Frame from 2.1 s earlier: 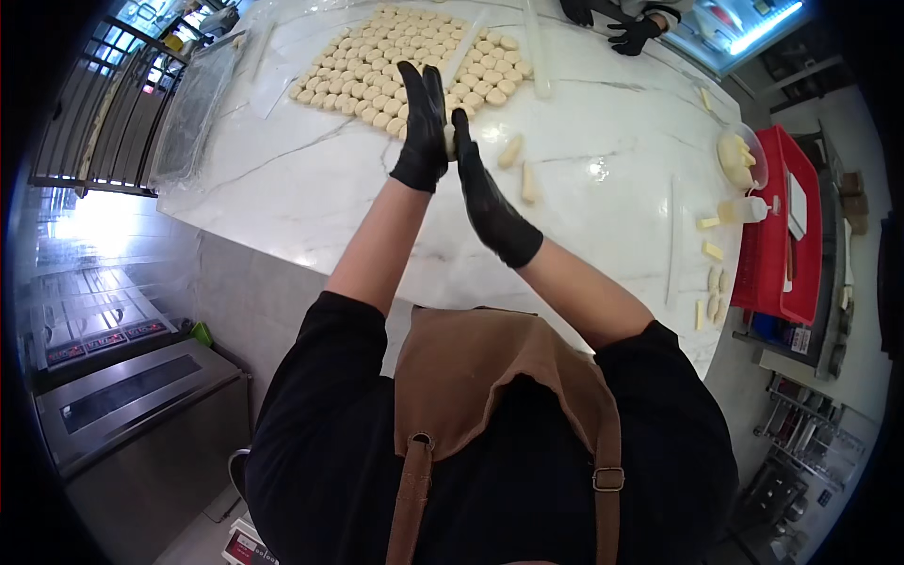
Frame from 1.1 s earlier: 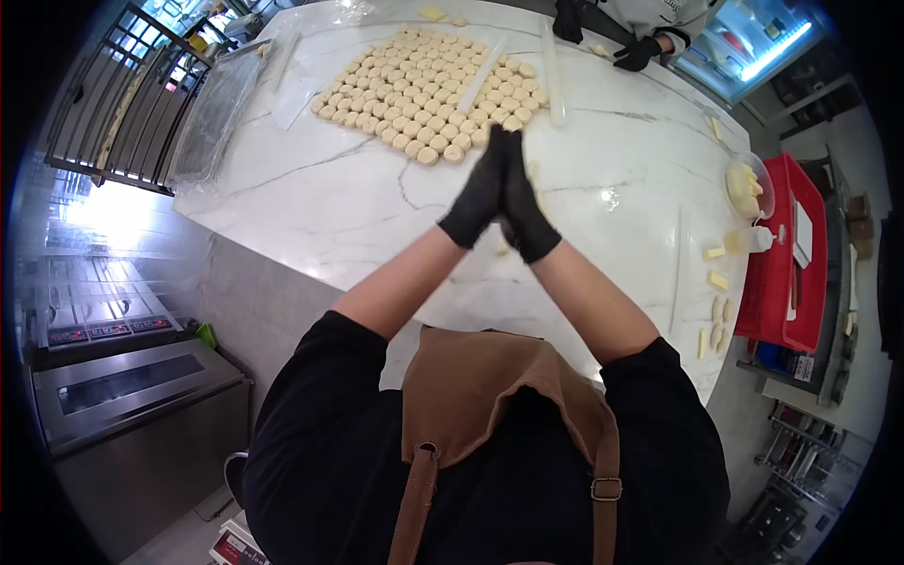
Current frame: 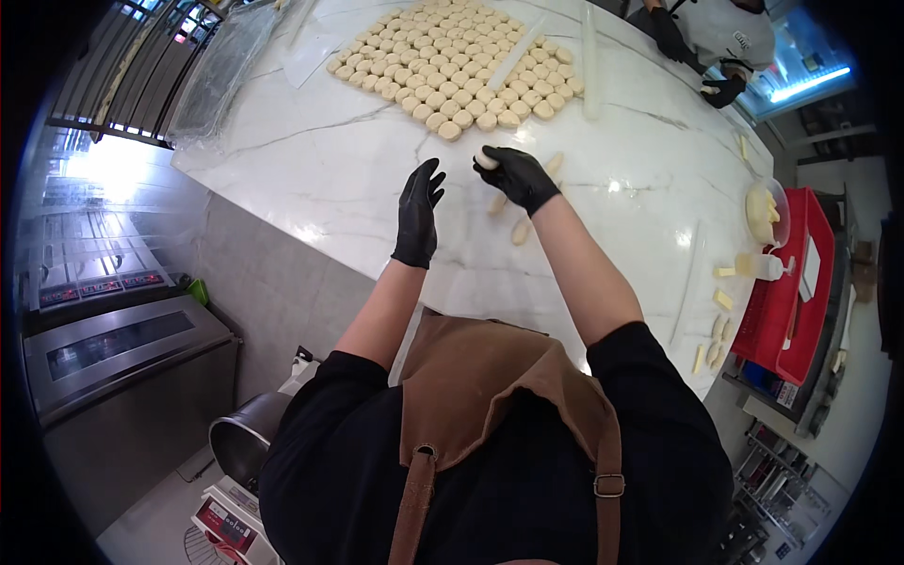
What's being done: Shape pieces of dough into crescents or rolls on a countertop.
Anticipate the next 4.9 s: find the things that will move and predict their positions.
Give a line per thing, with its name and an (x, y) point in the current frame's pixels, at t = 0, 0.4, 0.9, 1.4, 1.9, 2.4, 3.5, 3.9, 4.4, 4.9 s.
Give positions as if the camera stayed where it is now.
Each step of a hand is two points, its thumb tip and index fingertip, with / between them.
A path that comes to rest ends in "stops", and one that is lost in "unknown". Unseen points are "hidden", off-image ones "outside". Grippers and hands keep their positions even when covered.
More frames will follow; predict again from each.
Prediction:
dough piece: (486, 160) (502, 165) (501, 173) (501, 181) (501, 189) stops
dough piece: hidden hidden hidden hidden (458, 130) (466, 118) (557, 143) (528, 154) (507, 162) (507, 162)
dough piece: hidden hidden hidden hidden hidden hidden hidden hidden (438, 120) (473, 115)
left hand: (417, 170)/(429, 157) (456, 132)/(474, 119) (517, 126)/(537, 101) (471, 93)/(494, 102) (471, 152)/(486, 144) (482, 97)/(493, 93) (490, 98)/(542, 105) (449, 90)/(489, 109) (435, 104)/(443, 103) (482, 102)/(484, 102)
right hand: (485, 161)/(482, 158) (503, 128)/(508, 115) (541, 115)/(522, 103) (507, 150)/(489, 119) (529, 123)/(502, 135) (593, 160)/(565, 155) (551, 133)/(574, 92) (451, 161)/(471, 128) (579, 135)/(572, 140) (602, 160)/(570, 151)

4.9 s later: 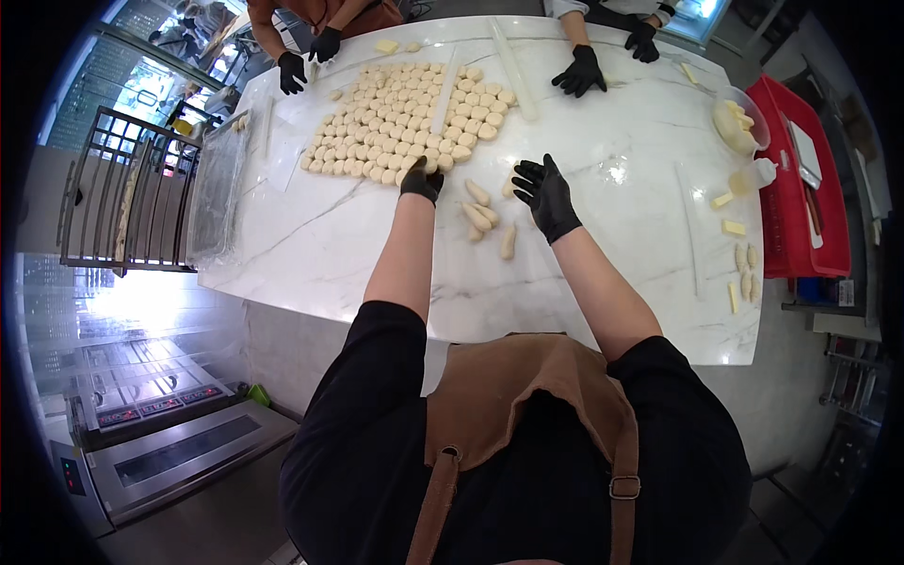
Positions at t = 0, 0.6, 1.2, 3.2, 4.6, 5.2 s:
dough piece: (429, 167) (465, 173) (436, 187) (418, 247) stops
dough piece: hidden hidden hidden (516, 177) hidden (466, 273)
left hand: (432, 153)/(436, 152) (436, 182)/(454, 144) (386, 176)/(435, 145) (485, 175)/(498, 148) (433, 192)/(458, 172) (456, 268)/(455, 254)
right hand: (548, 155)/(520, 162) (465, 138)/(475, 93) (480, 82)/(453, 102) (535, 112)/(515, 109) (448, 176)/(446, 163) (490, 153)/(483, 160)

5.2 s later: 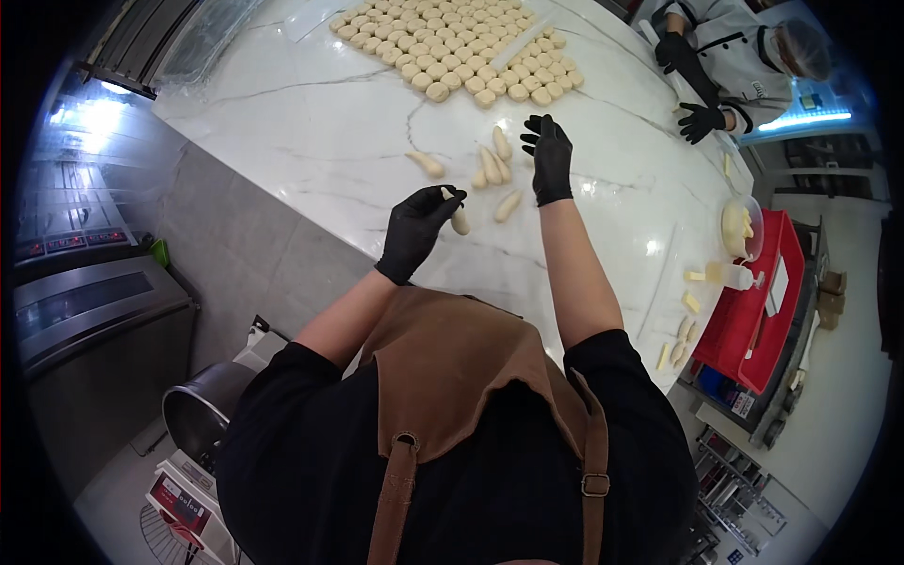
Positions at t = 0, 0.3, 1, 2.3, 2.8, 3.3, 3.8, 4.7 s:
dough piece: (479, 179) (479, 179) (479, 179) (640, 288) (617, 308) (597, 324) (599, 298) (598, 309)
dough piece: (501, 144) (501, 144) (465, 146) (473, 155) stops
dough piece: (458, 216) (423, 204) stops
left hand: (453, 207)/(457, 192) (372, 185)/(353, 172) (413, 177)/(411, 164) (635, 269)/(619, 253) (636, 286)/(624, 275) (607, 306)/(608, 304) (600, 274)/(595, 265) (583, 288)/(602, 262)
right hand: (543, 117)/(526, 117) (494, 148)/(508, 152) (482, 138)/(487, 147) (652, 271)/(630, 252) (650, 344)/(632, 344) (589, 267)/(620, 265) (589, 301)/(576, 297) (632, 305)/(632, 305)

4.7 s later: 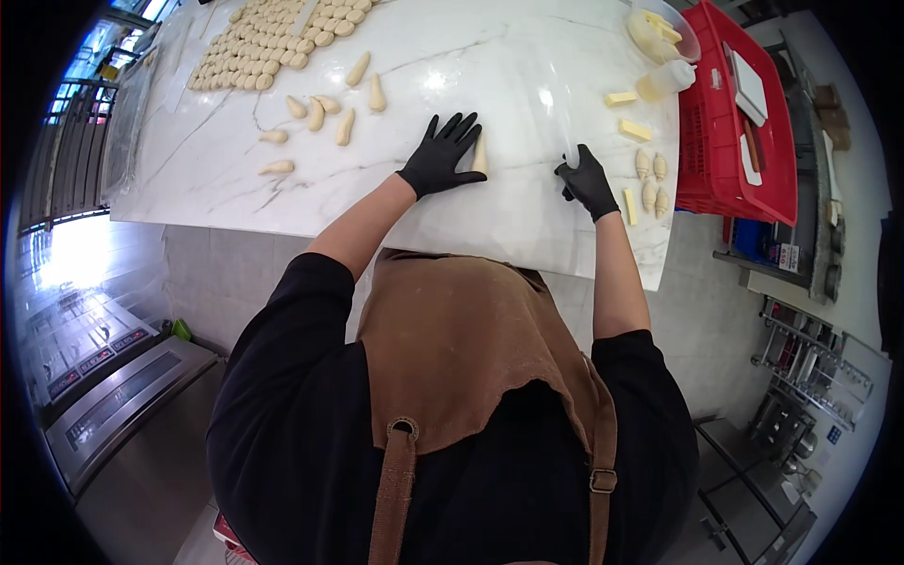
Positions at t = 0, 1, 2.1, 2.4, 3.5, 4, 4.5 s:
clear rolling pin: (561, 106) (494, 176) (484, 212) (495, 182) (485, 190) (489, 197) (475, 213)
dough piece: (480, 155) (480, 155) (480, 155) (480, 155) (480, 155) (480, 155) (483, 182)
left hand: (476, 164)/(480, 128) (485, 147)/(491, 128) (442, 211)/(454, 192) (473, 142)/(478, 127) (448, 227)/(450, 192) (451, 223)/(458, 196) (485, 154)/(457, 157)
right hand: (553, 161)/(562, 164) (501, 208)/(516, 189) (528, 220)/(530, 197) (510, 212)/(528, 199) (532, 186)/(517, 160) (535, 197)/(523, 174) (530, 235)/(530, 211)

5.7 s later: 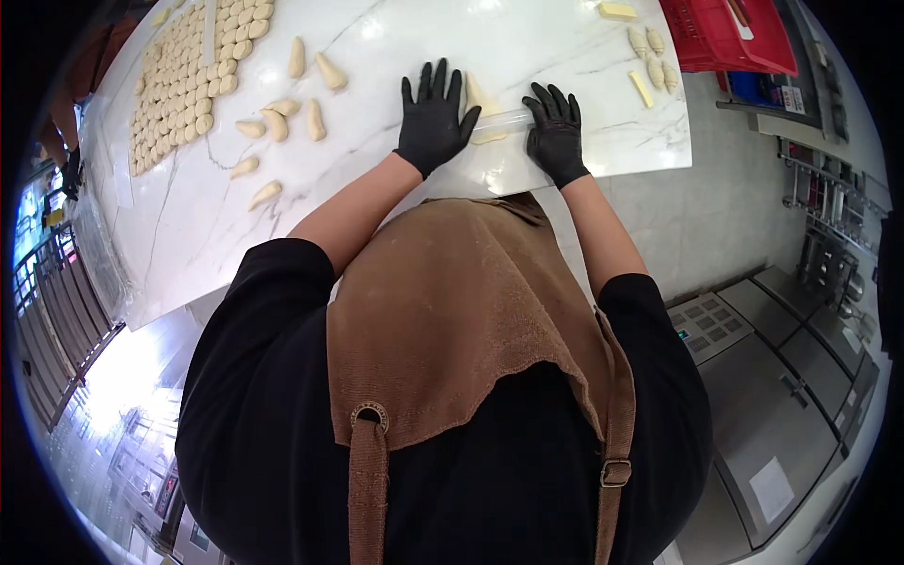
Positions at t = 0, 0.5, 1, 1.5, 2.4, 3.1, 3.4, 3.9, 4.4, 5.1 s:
clear rolling pin: (492, 123) (482, 138) (504, 120) (495, 135) (505, 60) (478, 77) (486, 38) (477, 22) outside (565, 48)
dough piece: (483, 113) (485, 115) (486, 112) (481, 109) (476, 138) (474, 70) (481, 115) (475, 92) (489, 75) (489, 75)
left hand: (484, 114)/(460, 89) (487, 85)/(459, 86) (481, 112)/(478, 97) (473, 87)/(474, 79) (476, 55)/(476, 55) (471, 42)/(471, 41) (466, 31)/(466, 29) (447, 2)/outside (466, 71)/(441, 43) (478, 35)/(440, 5)
right hand: (536, 130)/(529, 107) (535, 143)/(528, 125) (463, 165)/(469, 126) (460, 186)/(471, 145) (427, 82)/(440, 44) (440, 105)/(449, 70) (426, 50)/(439, 21) (424, 19)/outside (502, 12)/outside (627, 89)/(637, 83)

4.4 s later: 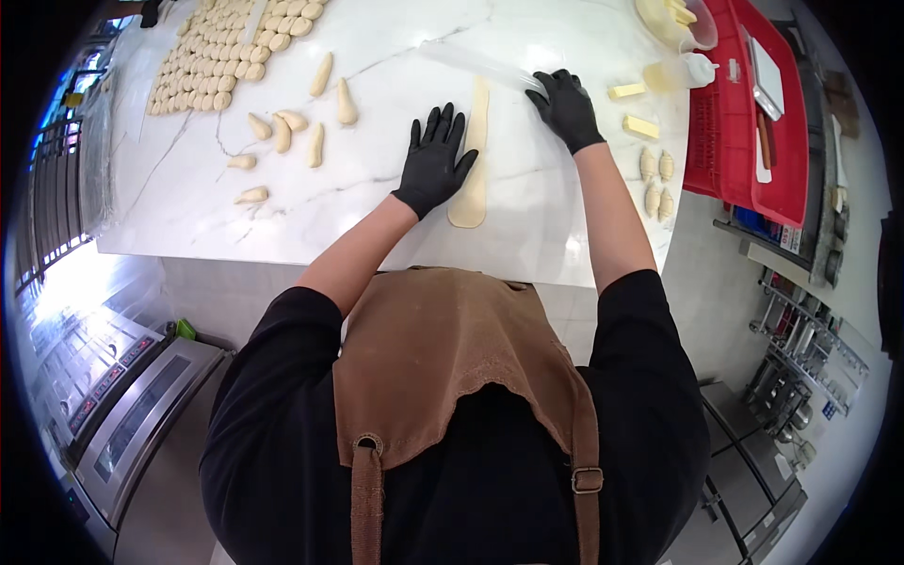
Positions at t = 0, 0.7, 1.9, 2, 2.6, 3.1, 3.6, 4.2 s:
clear rolling pin: (492, 68) (568, 154) stops
thin butter stick: (628, 204) (626, 196) (510, 223) (505, 216) (496, 203) (492, 205) (478, 212) (471, 207)
left hand: (469, 146)/(455, 109) (496, 109)/(472, 66) (491, 216)/(488, 214) (484, 216)/(482, 214) (480, 205)/(480, 196) (478, 213)/(481, 197) (468, 201)/(471, 197) (462, 204)/(462, 202)
right hand: (527, 93)/(535, 76) (620, 200)/(633, 198) (578, 194)/(588, 183) (537, 207)/(524, 195) (502, 202)/(500, 187) (497, 202)/(493, 189) (491, 203)/(487, 195) (478, 205)/(473, 201)

